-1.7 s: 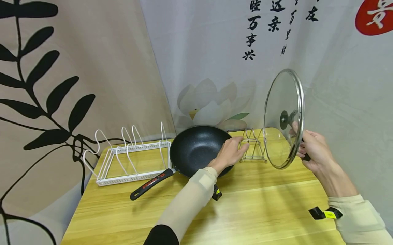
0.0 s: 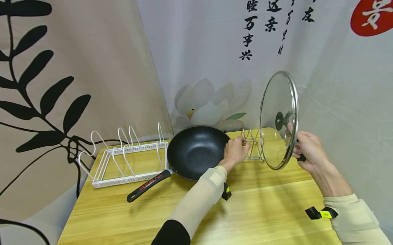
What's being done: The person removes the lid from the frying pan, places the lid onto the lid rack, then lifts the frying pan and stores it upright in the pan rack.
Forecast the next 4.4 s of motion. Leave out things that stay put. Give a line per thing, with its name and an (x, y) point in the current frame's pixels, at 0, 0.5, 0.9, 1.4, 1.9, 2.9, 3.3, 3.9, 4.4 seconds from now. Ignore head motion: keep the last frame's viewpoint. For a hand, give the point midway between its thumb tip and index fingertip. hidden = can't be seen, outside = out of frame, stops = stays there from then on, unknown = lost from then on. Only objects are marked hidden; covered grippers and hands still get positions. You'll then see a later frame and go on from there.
glass lid with black handle: (279, 120) (279, 121) (279, 121) (278, 118) (274, 118) (267, 120) (266, 121) (263, 123) (260, 124)
right hand: (283, 131) (282, 131) (283, 130) (284, 128) (279, 126) (274, 127) (273, 127) (270, 128) (267, 129)

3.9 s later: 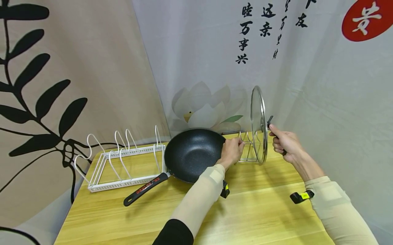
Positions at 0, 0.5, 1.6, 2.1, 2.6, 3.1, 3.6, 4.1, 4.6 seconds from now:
glass lid with black handle: (259, 125) (257, 126) (254, 129) (253, 130) (252, 130) (250, 129) (249, 129) (247, 130) (245, 130)
right hand: (266, 130) (264, 131) (260, 134) (259, 134) (258, 133) (257, 133) (256, 133) (254, 133) (252, 133)

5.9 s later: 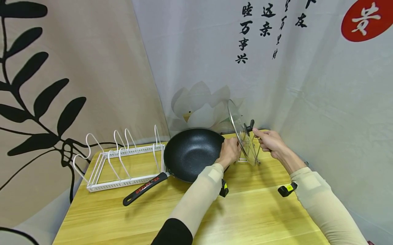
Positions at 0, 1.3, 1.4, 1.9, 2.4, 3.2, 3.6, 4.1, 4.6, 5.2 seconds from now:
left hand: (239, 145) (240, 146) (239, 147) (238, 146) (240, 144) (234, 144) (231, 145) (224, 147) (217, 149) (213, 151)

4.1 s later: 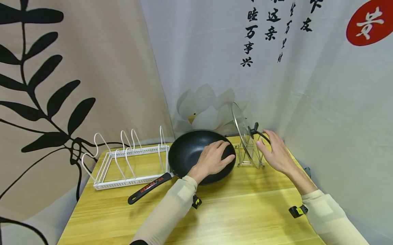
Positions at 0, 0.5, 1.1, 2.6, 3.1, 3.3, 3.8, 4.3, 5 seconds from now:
left hand: (228, 149) (221, 151) (216, 152) (203, 157) (199, 159) (196, 160) (187, 164) (176, 170) (166, 176)
right hand: (257, 136) (255, 136) (250, 138) (235, 142) (232, 143) (229, 144) (222, 148) (214, 158) (207, 169)

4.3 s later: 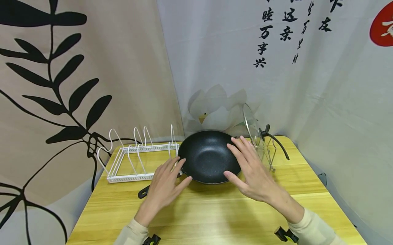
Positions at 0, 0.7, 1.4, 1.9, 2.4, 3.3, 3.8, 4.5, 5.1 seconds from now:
left hand: (185, 168) (175, 173) (170, 177) (169, 178) (168, 178) (166, 179) (165, 179) (166, 180) (166, 185)
right hand: (222, 158) (215, 169) (220, 170) (225, 168) (228, 169) (230, 171) stops

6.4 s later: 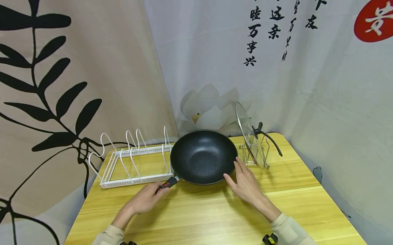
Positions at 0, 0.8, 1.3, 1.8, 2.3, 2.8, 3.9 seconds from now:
left hand: (163, 191) (165, 195) (167, 196) (169, 196) (171, 196) (173, 196) (179, 201)
right hand: (226, 168) (227, 165) (226, 164) (227, 163) (226, 160) (227, 159) (227, 157)

